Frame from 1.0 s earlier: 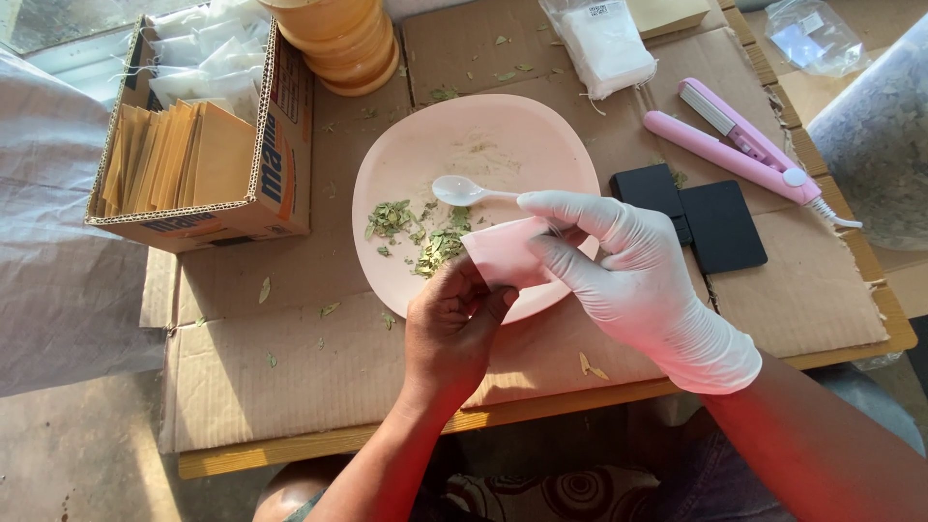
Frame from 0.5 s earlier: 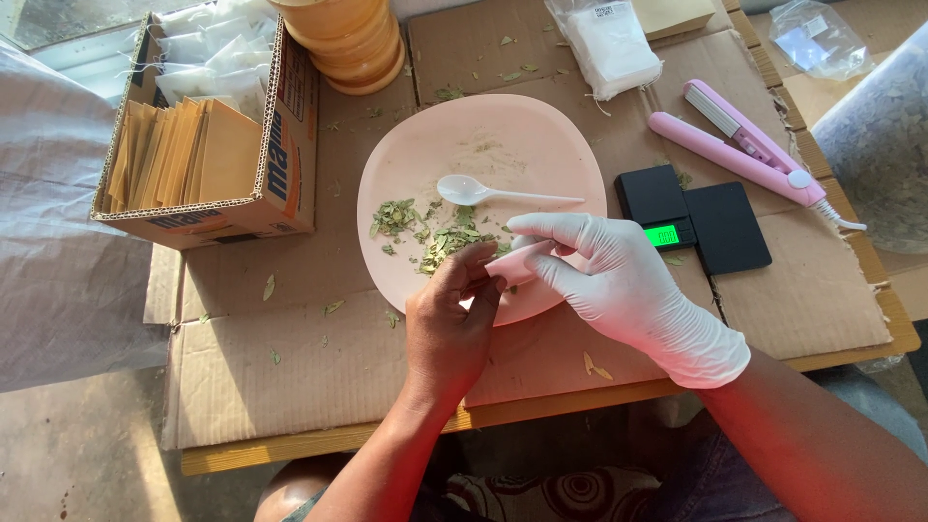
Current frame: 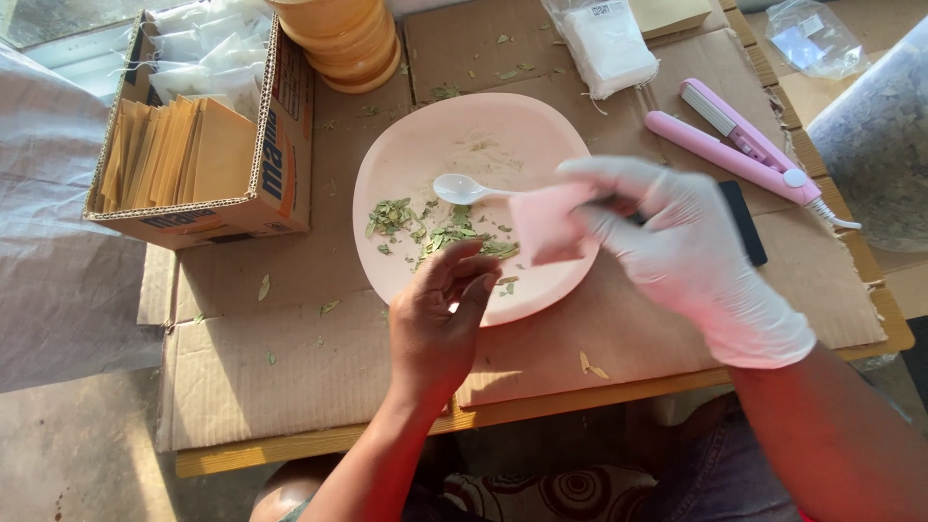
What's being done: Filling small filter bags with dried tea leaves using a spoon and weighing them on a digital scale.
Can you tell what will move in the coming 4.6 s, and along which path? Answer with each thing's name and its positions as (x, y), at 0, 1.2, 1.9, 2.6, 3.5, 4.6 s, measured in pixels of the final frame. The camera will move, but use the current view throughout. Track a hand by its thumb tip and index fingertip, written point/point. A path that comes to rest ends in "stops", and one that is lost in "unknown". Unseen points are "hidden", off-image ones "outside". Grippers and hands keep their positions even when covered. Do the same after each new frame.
small white filter bag: (551, 223) (653, 174) stops
left hand: (490, 280)/(483, 251) (455, 278)/(452, 254) (456, 278)/(454, 255) (459, 280)/(456, 256) stops
right hand: (577, 213)/(562, 170) (686, 156)/(652, 118) (703, 92)/(702, 85) (699, 95)/(698, 96) (702, 111)/(685, 92) (678, 144)/(653, 122)

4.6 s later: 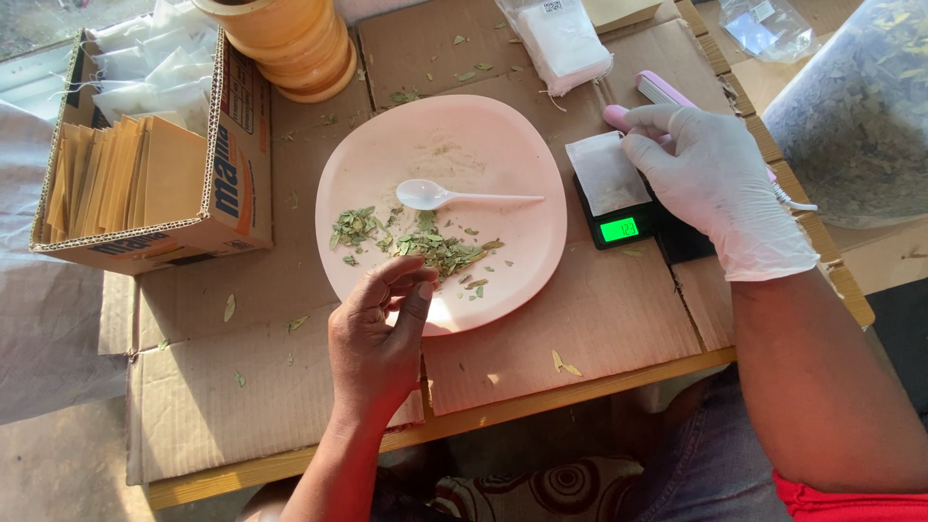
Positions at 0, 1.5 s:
right hand: (634, 137)/(610, 115) (623, 164)/(607, 116)

